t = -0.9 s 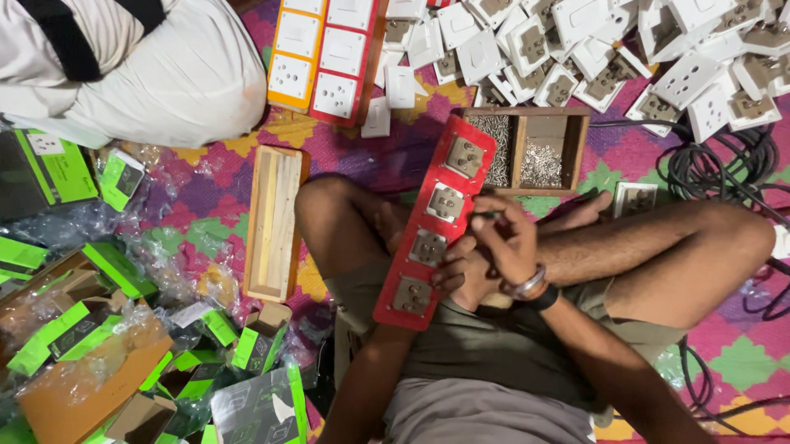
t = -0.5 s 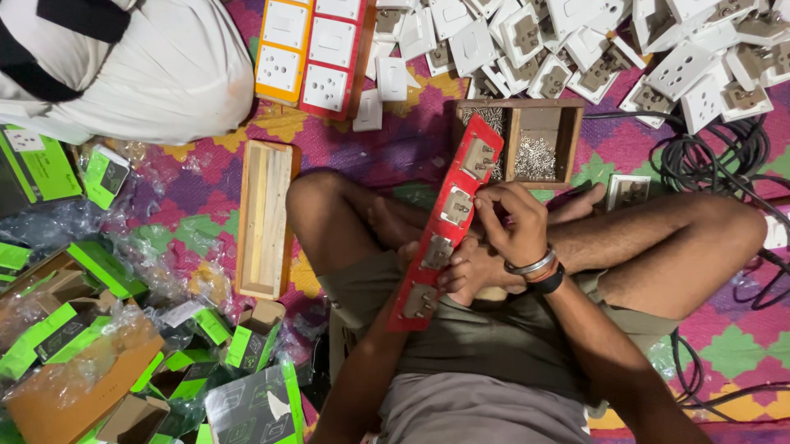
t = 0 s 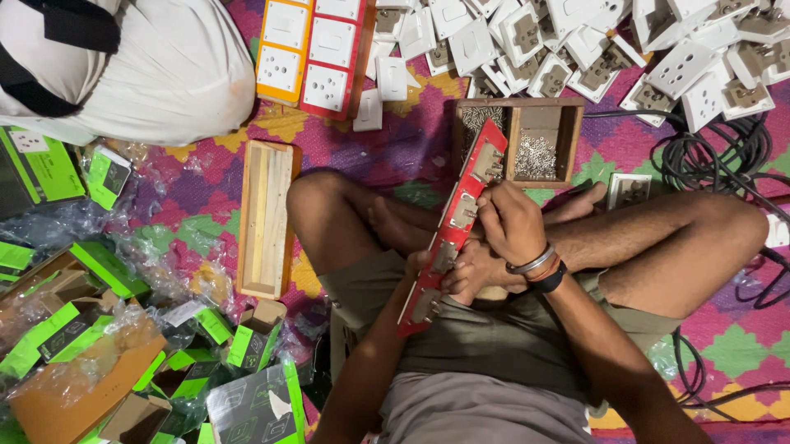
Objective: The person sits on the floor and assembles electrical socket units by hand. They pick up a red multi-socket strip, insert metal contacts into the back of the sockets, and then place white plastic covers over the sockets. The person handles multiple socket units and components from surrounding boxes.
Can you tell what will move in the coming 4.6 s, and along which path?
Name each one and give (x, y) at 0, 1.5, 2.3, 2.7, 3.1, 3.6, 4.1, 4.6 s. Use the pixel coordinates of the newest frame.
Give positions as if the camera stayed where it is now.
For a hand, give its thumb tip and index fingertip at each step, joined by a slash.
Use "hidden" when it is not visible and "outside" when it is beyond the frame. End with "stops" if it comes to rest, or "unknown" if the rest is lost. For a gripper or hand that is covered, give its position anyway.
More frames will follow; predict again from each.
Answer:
red multi-socket strip: (453, 227) (456, 222) (450, 210) (450, 203) (455, 199) stops
left hand: (425, 253)/(459, 259) (418, 236)/(483, 242) (415, 212)/(473, 215) (415, 217)/(468, 213) (418, 220)/(467, 214) stops
right hand: (482, 200)/(487, 200) (535, 153)/(530, 160) (533, 165)/(532, 160) (508, 187)/(506, 186) (483, 203)/(479, 202) (480, 200)/(479, 202) (477, 208)/(478, 203) (483, 205)/(479, 204)

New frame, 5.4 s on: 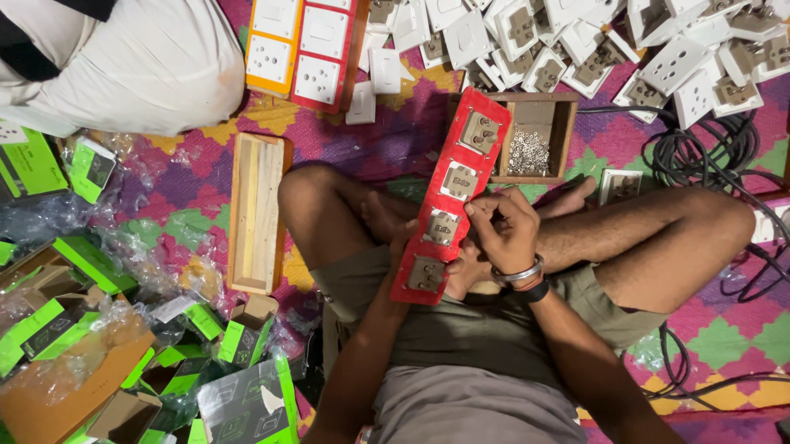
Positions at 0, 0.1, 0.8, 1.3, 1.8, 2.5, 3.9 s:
red multi-socket strip: (451, 200) (451, 199) (455, 188) (463, 182) (493, 178) (484, 127) (500, 131)
left hand: (413, 221)/(457, 212) (416, 221)/(460, 211) (427, 211)/(475, 196) (450, 217)/(467, 182) (486, 229)/(455, 146) (470, 180)/(430, 117) (469, 178)/(450, 114)
right hand: (469, 207)/(477, 203) (468, 206)/(480, 204) (493, 219)/(490, 202) (525, 194)/(513, 190) (544, 167)/(533, 190) (491, 161)/(500, 157) (516, 137)/(518, 138)

